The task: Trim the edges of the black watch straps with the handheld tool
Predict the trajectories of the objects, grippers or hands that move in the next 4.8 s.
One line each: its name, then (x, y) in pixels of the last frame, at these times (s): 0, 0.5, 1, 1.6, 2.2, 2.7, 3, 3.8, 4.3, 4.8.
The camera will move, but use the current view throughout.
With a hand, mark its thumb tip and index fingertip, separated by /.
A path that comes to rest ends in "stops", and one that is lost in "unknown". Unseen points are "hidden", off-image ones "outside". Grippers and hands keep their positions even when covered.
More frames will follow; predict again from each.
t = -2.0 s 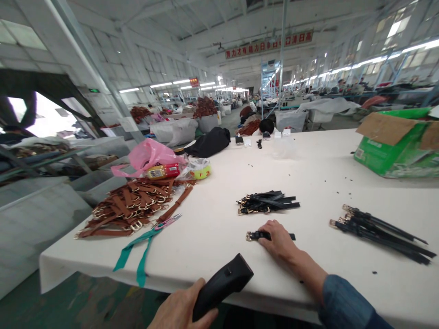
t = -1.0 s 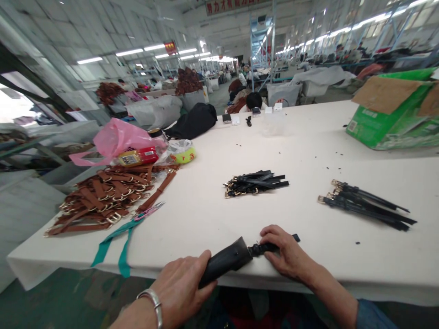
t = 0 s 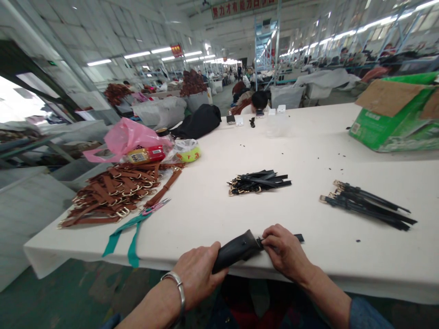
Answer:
black handheld trimmer: (237, 250) (235, 250) (240, 246) (235, 251) (236, 231) (250, 239) (262, 239) (248, 242) (235, 224) (238, 255)
left hand: (223, 270)/(220, 260) (223, 268)/(221, 259) (227, 262)/(222, 255) (222, 265)/(219, 257) (228, 249)/(221, 242) (239, 252)/(235, 240) (250, 250)/(245, 240) (239, 256)/(234, 244) (231, 238)/(223, 234) (228, 271)/(223, 262)
right hand: (268, 245)/(264, 249) (266, 235)/(269, 243) (275, 245)/(269, 241) (276, 246)/(270, 241) (278, 247)/(274, 243) (280, 247)/(274, 243) (280, 246)/(275, 242) (279, 246)/(274, 242) (279, 246)/(272, 241) (283, 251)/(276, 251)

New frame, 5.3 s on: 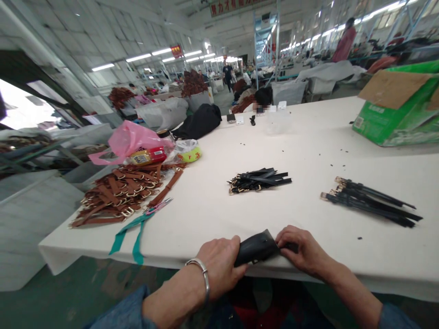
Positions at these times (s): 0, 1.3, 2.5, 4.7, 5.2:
black handheld trimmer: (254, 249) (244, 244) (238, 240) hidden hidden
black strap with gold buckle: (287, 246) (279, 244) (275, 245) (339, 191) (353, 208)
left hand: (245, 267)/(237, 257) (234, 261)/(227, 253) (230, 260)/(223, 252) unknown
right hand: (283, 251)/(281, 252) (288, 252)/(282, 252) (290, 251)/(286, 253) (326, 188)/(324, 181) (251, 181)/(246, 177)

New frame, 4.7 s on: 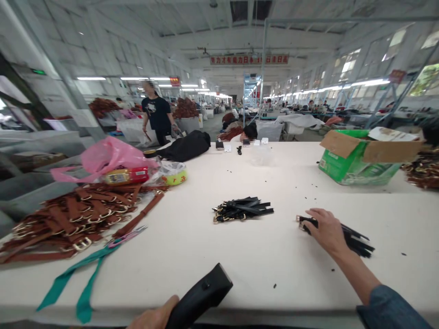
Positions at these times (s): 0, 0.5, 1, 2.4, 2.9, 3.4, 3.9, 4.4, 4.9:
black handheld trimmer: hidden hidden (204, 303) (234, 276) (227, 280) (226, 282) (229, 285) (229, 283) (234, 283)
black strap with gold buckle: (316, 223) (328, 240) stops
black strap with gold buckle: hidden (245, 208) (265, 274) (272, 274) stops
right hand: (305, 220)/(303, 213) (239, 210)/(234, 205) (264, 282)/(255, 274) (270, 282)/(265, 277) (264, 280)/(256, 277) (258, 269)/(264, 281) (272, 281)/(268, 276) (270, 281)/(263, 271) (271, 280)/(263, 273)

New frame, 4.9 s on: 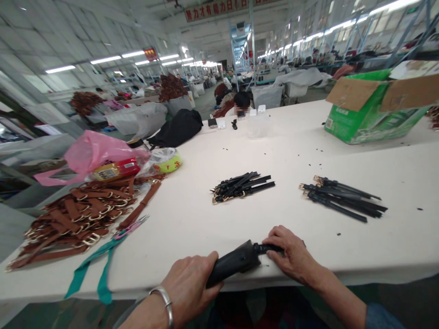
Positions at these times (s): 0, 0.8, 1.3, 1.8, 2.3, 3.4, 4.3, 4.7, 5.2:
black handheld trimmer: (233, 262) (226, 257) (228, 260) (226, 250) (241, 248) (259, 253) (249, 254) (246, 245) (247, 239)
left hand: (217, 281)/(216, 273) (212, 278)/(211, 270) (213, 276)/(212, 265) (217, 266)/(213, 262) (230, 263)/(226, 253) (235, 266)/(241, 257) (233, 269)/(232, 260) (234, 262)/(230, 252) (238, 253)/(232, 245)

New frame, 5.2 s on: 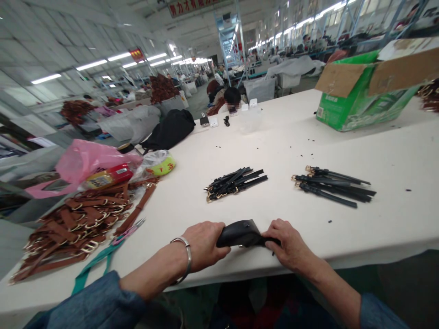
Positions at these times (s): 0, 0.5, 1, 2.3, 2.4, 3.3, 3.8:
black handheld trimmer: (237, 234) (237, 238) (220, 238) (225, 253) (227, 246) (213, 268) (218, 249)
black strap with gold buckle: (271, 240) (269, 241) (268, 242) (265, 242) (266, 240) (261, 248) (262, 247)
left hand: (228, 249)/(223, 241) (226, 251)/(222, 243) (207, 253)/(203, 248) (213, 272)/(209, 266) (217, 264)/(213, 259) (201, 293)/(198, 283) (209, 272)/(205, 267)
right hand: (269, 243)/(261, 239) (269, 243)/(261, 240) (269, 244)/(262, 240) (266, 246)/(261, 242) (266, 246)/(260, 242) (265, 257)/(258, 255) (268, 255)/(264, 251)

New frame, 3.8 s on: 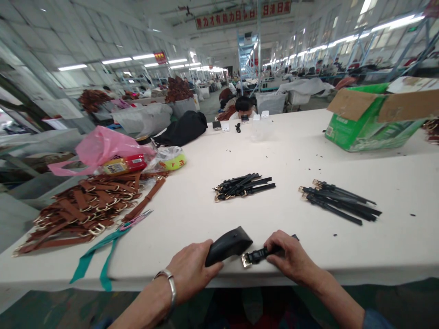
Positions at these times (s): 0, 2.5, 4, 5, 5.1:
black handheld trimmer: (228, 246) (203, 272) (229, 238) (239, 253) (239, 250)
left hand: (219, 266)/(214, 261) (192, 294)/(191, 282) (219, 254)/(214, 250) (222, 274)/(222, 263) (224, 269)/(222, 259)
right hand: (275, 259)/(271, 254) (262, 252)/(254, 244) (262, 247)/(256, 243) (261, 242)/(255, 243) (262, 242)/(255, 242)

